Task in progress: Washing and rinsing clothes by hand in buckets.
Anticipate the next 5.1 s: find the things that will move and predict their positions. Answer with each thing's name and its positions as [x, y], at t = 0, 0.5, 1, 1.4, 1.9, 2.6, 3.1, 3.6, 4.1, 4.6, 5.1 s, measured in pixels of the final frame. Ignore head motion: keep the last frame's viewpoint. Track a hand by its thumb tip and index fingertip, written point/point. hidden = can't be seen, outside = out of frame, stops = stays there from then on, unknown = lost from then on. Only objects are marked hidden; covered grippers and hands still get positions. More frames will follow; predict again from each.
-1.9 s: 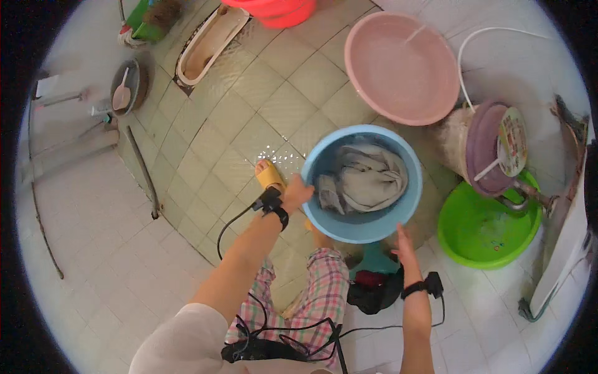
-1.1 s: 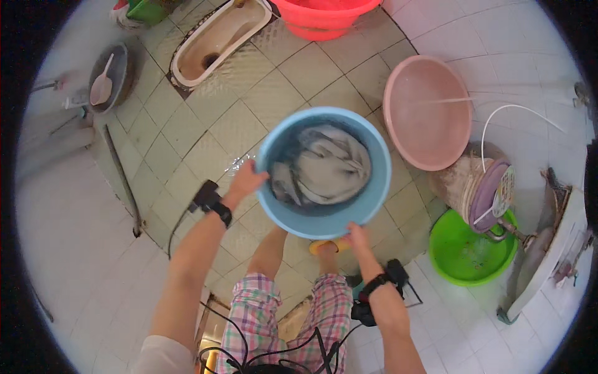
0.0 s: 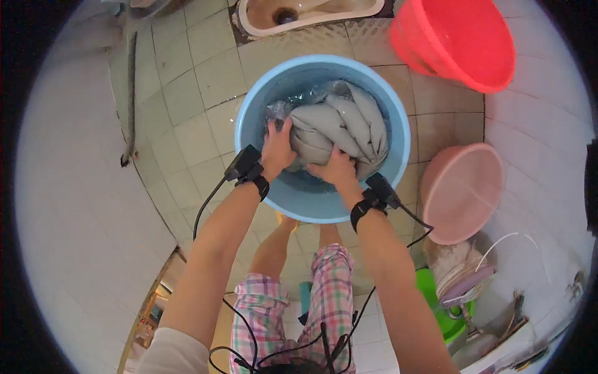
grey trousers: [332, 129] [327, 130] [311, 131] [309, 130] [306, 137] [309, 135] [311, 141] [310, 169] hidden hidden [243, 321]
left hand: [294, 155]/[289, 114] [300, 173]/[288, 157] [283, 124]/[282, 107] [305, 169]/[284, 134] [283, 188]/[277, 181] [278, 166]/[270, 140] [271, 152]/[270, 133] [201, 163]/[205, 134] unknown
right hand: [312, 167]/[341, 133] [325, 179]/[333, 172] [348, 141]/[354, 111] [320, 144]/[326, 119] [315, 176]/[326, 178] [332, 144]/[330, 114] [343, 151]/[346, 147] [418, 183]/[418, 150] unknown

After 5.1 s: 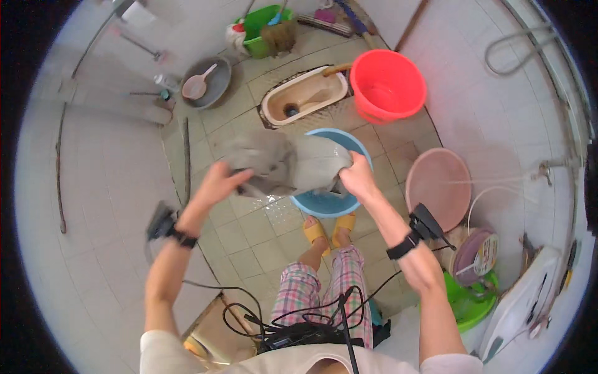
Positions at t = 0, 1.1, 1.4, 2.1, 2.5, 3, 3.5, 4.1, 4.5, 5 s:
grey trousers: [285, 164] [326, 171] [324, 176] [319, 198] [331, 186] [328, 188] [442, 202] [434, 177] [407, 175] [407, 175]
left hand: [250, 176]/[243, 177] [314, 197]/[317, 190] [314, 207]/[316, 202] [309, 173]/[329, 169] [313, 195]/[328, 196] [339, 223]/[342, 211] [420, 195]/[409, 196] [309, 213]/[307, 213] [295, 210]/[294, 209] [306, 201]/[307, 199]
right hand: [340, 166]/[337, 157] [337, 195]/[338, 185] [334, 208]/[334, 201] [334, 241]/[336, 220] [376, 168]/[364, 164] [335, 181]/[344, 181] [477, 225]/[472, 222] [436, 166]/[443, 166] [326, 184]/[324, 176] [323, 202]/[325, 198]

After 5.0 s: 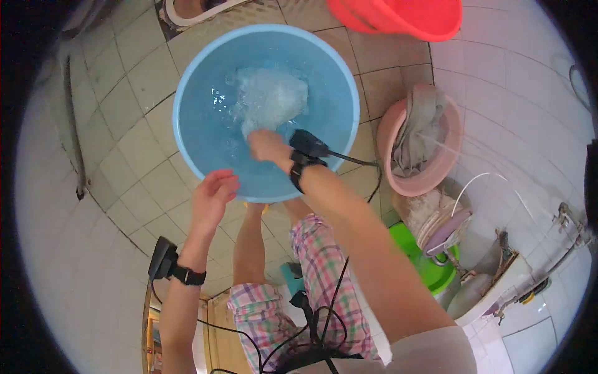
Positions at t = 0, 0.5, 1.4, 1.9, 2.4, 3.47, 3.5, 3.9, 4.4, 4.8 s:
grey trousers: [419, 131] [419, 131] [419, 131] [419, 131] [419, 131] [429, 164] [434, 165] [486, 207] [428, 134] [425, 129]
white cloth: [271, 98] [268, 110] [272, 144] [285, 194] [445, 181] hidden hidden hidden hidden hidden
left hand: [230, 182]/[231, 172] [232, 152]/[231, 145] [238, 143]/[253, 160] [255, 144]/[298, 137] [367, 192]/[345, 166] [298, 272]/[284, 249] [295, 276]/[281, 252] [273, 297]/[260, 271] [238, 292]/[229, 270] [399, 236]/[393, 221]
right hand: [259, 153]/[260, 143] [300, 82]/[309, 50] [279, 174]/[276, 148] [294, 215]/[291, 180] [457, 183]/[450, 175] [447, 199]/[444, 196] [457, 204]/[453, 201] [523, 244]/[520, 236] [455, 171]/[458, 168] [414, 234]/[414, 228]

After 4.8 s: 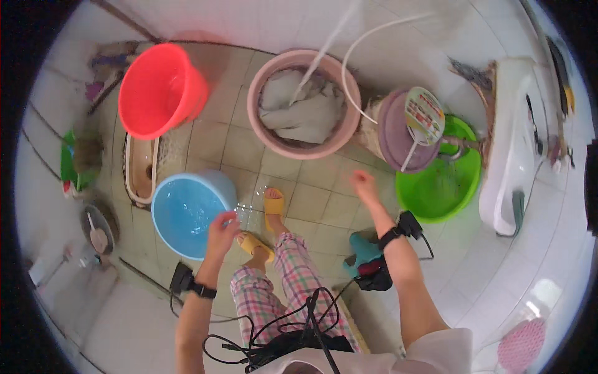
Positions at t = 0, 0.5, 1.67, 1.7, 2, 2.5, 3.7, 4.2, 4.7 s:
black garment with white label: [377, 279] [377, 279] [377, 279] [377, 279] [377, 279] [395, 273] [406, 258] [298, 231] [206, 198]
dark red garment: [368, 268] [368, 268] [368, 268] [368, 268] [368, 268] [370, 270] [399, 257] [285, 237] [181, 186]
purple basin-shaped lid: [407, 130] [407, 130] [413, 130] [413, 130] [403, 127] [440, 128] stops
left hand: [235, 220]/[235, 214] [345, 102]/[331, 95] [374, 121]/[379, 112] [374, 122]/[377, 112] [347, 135]/[350, 121] [249, 195]/[250, 186] [189, 303]/[187, 299] [208, 292]/[207, 288] [202, 245]/[199, 239]
right hand: [352, 178]/[354, 172] [403, 174]/[403, 175] [411, 177]/[407, 176] [410, 177]/[407, 176] [406, 172]/[400, 171] [361, 283]/[373, 279] [414, 267]/[419, 263] [333, 242]/[329, 232] [233, 199]/[231, 179]

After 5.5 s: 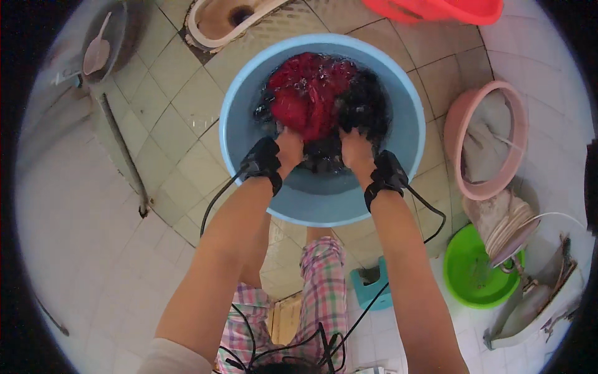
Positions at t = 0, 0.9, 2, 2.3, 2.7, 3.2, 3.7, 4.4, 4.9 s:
black garment with white label: [346, 126] [333, 136] [334, 149] [334, 143] [322, 141] [328, 134] [306, 134] [306, 162] outside
dark red garment: [308, 93] [353, 101] stops
left hand: [303, 154]/[308, 127] [317, 105]/[310, 84] [262, 160]/[278, 132] [282, 155]/[294, 126] [271, 153]/[273, 151] [288, 138]/[288, 122] [281, 139]/[285, 127] [277, 169]/[281, 158] [231, 267]/[241, 245]
right hand: [344, 149]/[340, 126] [373, 131]/[385, 93] [380, 175]/[384, 168] [381, 164]/[390, 132] [375, 156]/[376, 129] [362, 169]/[360, 161] [332, 175]/[336, 160] [360, 174]/[365, 166] [397, 302]/[404, 281]

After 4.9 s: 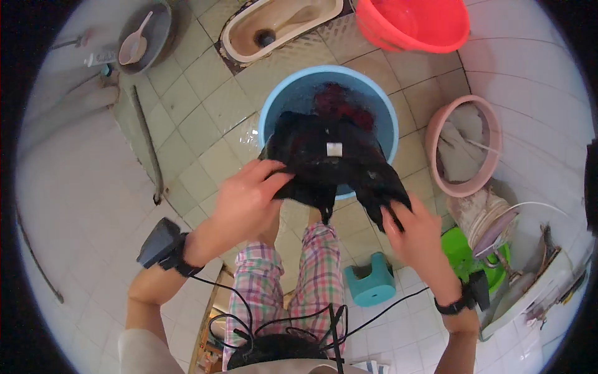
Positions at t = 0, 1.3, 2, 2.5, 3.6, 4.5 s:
black garment with white label: [332, 164] [340, 133] [325, 136] [413, 192] [458, 253] [437, 242]
dark red garment: [342, 106] [342, 106] [342, 106] [342, 106] [342, 106] [327, 87]
left hand: [276, 197]/[288, 177] [334, 171]/[339, 153] [322, 149]/[312, 135] [238, 168]/[234, 156] [194, 157]/[193, 144] [289, 103]/[286, 80]
right hand: [387, 223]/[389, 206] [372, 141]/[348, 142] [338, 147]/[342, 143] [404, 196]/[405, 187] [448, 282]/[450, 280] [332, 118]/[343, 95]

